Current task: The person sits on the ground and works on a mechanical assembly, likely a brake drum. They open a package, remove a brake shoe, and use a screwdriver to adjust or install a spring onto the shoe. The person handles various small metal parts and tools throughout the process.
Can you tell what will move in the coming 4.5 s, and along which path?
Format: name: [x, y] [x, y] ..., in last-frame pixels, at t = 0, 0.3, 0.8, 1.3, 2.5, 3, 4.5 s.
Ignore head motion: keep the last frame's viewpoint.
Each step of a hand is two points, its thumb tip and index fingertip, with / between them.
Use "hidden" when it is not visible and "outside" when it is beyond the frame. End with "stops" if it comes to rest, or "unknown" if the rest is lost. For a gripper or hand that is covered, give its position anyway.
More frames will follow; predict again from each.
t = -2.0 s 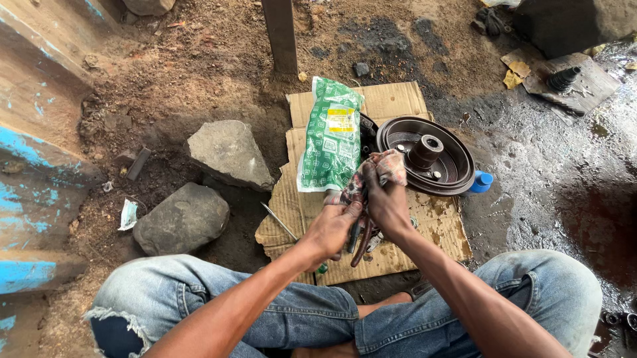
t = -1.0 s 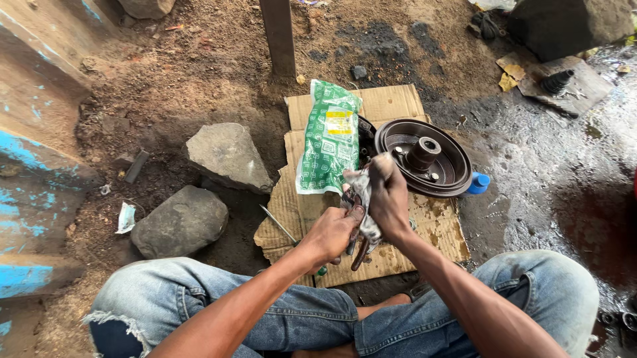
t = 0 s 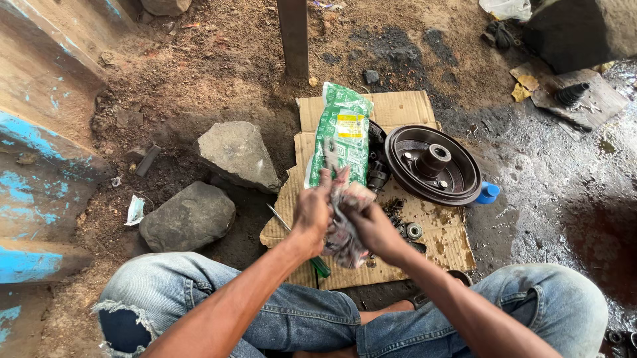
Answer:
red-handled pliers: [333, 174] [353, 194] [286, 135] [366, 187] [361, 194] [339, 177] [366, 177]
stained rag: [346, 221] [373, 217] [340, 249] [373, 196] [389, 223] [364, 216] [364, 218]
left hand: [321, 171]/[328, 205] [345, 195]/[335, 227] [274, 138]/[289, 178] [379, 233]/[348, 234] [347, 180]/[356, 199] [328, 171]/[333, 202] [335, 185]/[347, 210]
right hand: [346, 210]/[336, 212] [367, 187]/[356, 190] [338, 237]/[328, 212] [373, 188]/[368, 182] [394, 195]/[400, 198] [359, 208]/[354, 223] [366, 181]/[365, 161]

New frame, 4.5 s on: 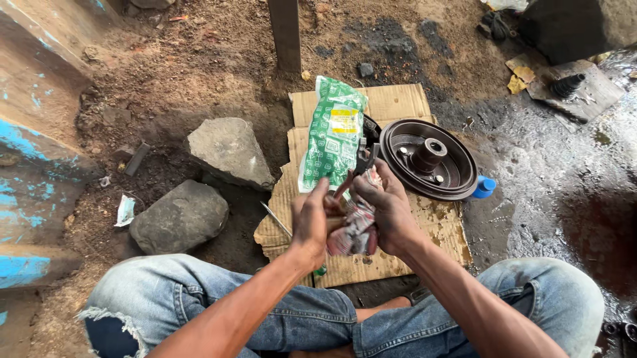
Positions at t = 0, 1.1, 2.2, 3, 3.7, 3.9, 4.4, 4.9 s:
red-handled pliers: [356, 179] [345, 184] [271, 192] [296, 269] stops
stained rag: [356, 217] [363, 221] [395, 267] stops
green-handled screwdriver: [290, 235] [290, 235] [365, 204] [348, 176] [379, 177] [383, 182] [350, 211] [345, 209]
green plastic package: [332, 134] [332, 134] [332, 134] [332, 133] [297, 209] [304, 211] stops
left hand: [327, 182]/[340, 207] [333, 169]/[341, 191] [275, 177]/[271, 196] [311, 161]/[314, 164] [286, 147]/[292, 164] [289, 152]/[290, 168] [274, 159]/[267, 167] [283, 174]/[292, 172]
right hand: [359, 178]/[358, 157] [353, 187]/[360, 157] [375, 210]/[368, 198] [338, 196]/[354, 177] [345, 205]/[364, 201] [344, 205]/[362, 203] [359, 203]/[368, 199] [355, 201]/[359, 194]

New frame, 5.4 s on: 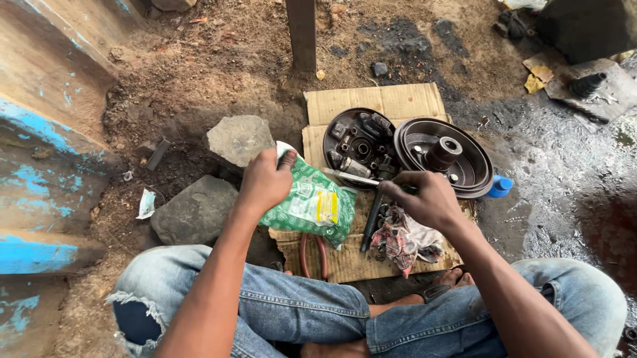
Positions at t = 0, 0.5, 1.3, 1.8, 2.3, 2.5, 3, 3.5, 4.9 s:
green-handled screwdriver: [376, 183] [358, 252] stops
green plastic package: [309, 201] [313, 196] [312, 194] [329, 200] [331, 188] [358, 176] [349, 177] [333, 156] [210, 96]
translucent patterned plastic bag: hidden hidden hidden hidden [370, 184] [402, 170] [427, 147] [404, 143] [358, 187]
left hand: [294, 152]/[289, 156] [304, 151]/[306, 168] [291, 151]/[286, 157] [338, 165]/[338, 172] [305, 152]/[313, 158] [347, 189]/[347, 163] [322, 208]/[322, 172] [290, 191]/[297, 166] [335, 159]/[344, 168]
right hand: [381, 188]/[389, 190] [333, 221]/[341, 188] [330, 235]/[338, 234] [346, 231]/[348, 194] [361, 189]/[371, 169] [387, 173]/[395, 164] [436, 144]/[438, 142] [439, 142]/[431, 143] [390, 170]/[383, 171]

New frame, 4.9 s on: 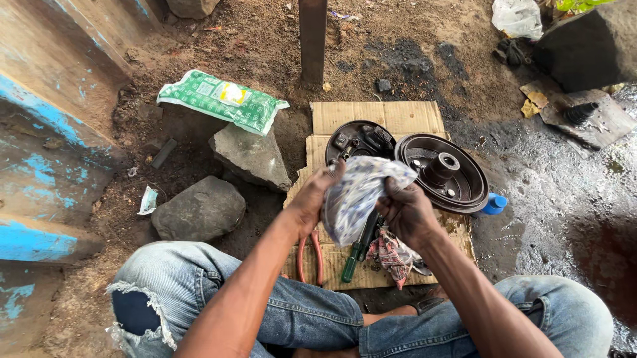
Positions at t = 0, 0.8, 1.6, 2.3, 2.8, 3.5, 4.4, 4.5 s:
translucent patterned plastic bag: [360, 194] [344, 196] [310, 170] [296, 153] [337, 197] [337, 203] [347, 169] [354, 169]
left hand: [339, 166]/[347, 176] [306, 165]/[313, 177] [269, 159]/[286, 150] [262, 151]/[276, 141] [310, 155]/[307, 160] [323, 164]/[313, 159] [323, 158]/[320, 164] [306, 144]/[310, 161]
right hand: [392, 179]/[385, 180] [365, 193]/[361, 186] [337, 249]/[337, 201] [343, 226]/[341, 218] [346, 212]/[348, 191] [358, 189]/[358, 190] [376, 176]/[373, 179] [387, 169]/[383, 179]

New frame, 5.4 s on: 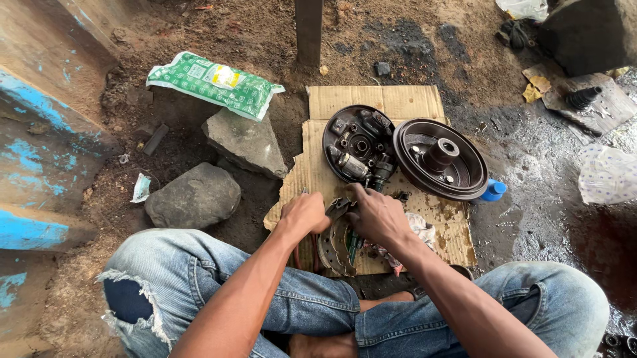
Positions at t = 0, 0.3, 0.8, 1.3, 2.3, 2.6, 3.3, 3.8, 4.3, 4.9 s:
curved metal brake shoe: [326, 241] [323, 242] [325, 192] [315, 180] [332, 215] [331, 231] stops
curved metal brake shoe: [340, 237] [339, 239] [342, 229] [334, 236] [400, 194] [400, 196] [333, 186] [339, 183] stops
left hand: [317, 221]/[314, 220] [322, 216]/[316, 217] [314, 198]/[309, 187] [308, 190]/[316, 178] [325, 233]/[329, 233] [341, 226]/[346, 219] [346, 164]/[357, 180] [344, 173]/[358, 184] [336, 160]/[346, 163] [325, 141]/[349, 169]
right hand: [349, 217]/[352, 187] [338, 212]/[345, 198] [354, 205]/[362, 194] [353, 216]/[357, 215] [414, 162]/[417, 158] [406, 166]/[409, 161] [385, 171]/[387, 171] [378, 167]/[369, 167] [362, 198]/[351, 160] [371, 190]/[349, 164]

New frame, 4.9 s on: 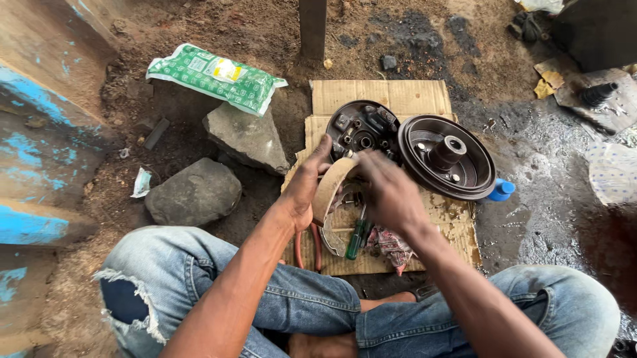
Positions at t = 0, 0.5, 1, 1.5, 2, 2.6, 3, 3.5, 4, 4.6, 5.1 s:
stained rag: [391, 246] [391, 246] [389, 243] [349, 197] [362, 181] [364, 206] [366, 191] [416, 191] [410, 180] [356, 191] [365, 188]
curved metal brake shoe: [331, 184] [325, 178] [318, 175] [352, 171] [348, 177] [345, 188] [351, 178] [337, 185] [338, 186] [328, 219] [324, 217]
left hand: [322, 138]/[346, 167] [314, 132]/[345, 154] [307, 155]/[326, 160] [348, 167]/[366, 177] [337, 154]/[365, 183] [332, 159]/[363, 184] [339, 154]/[372, 183] [326, 138]/[362, 185] [324, 143]/[362, 185] [321, 151]/[361, 182] [326, 146]/[359, 187]
right hand: [369, 189]/[347, 162] [359, 190]/[353, 156] [387, 228]/[389, 206] [347, 203]/[347, 182] [354, 193]/[357, 187] [348, 213]/[344, 206] [355, 200]/[356, 185] [424, 163]/[422, 149] [417, 155]/[411, 144] [343, 233]/[320, 208] [338, 213]/[324, 199]

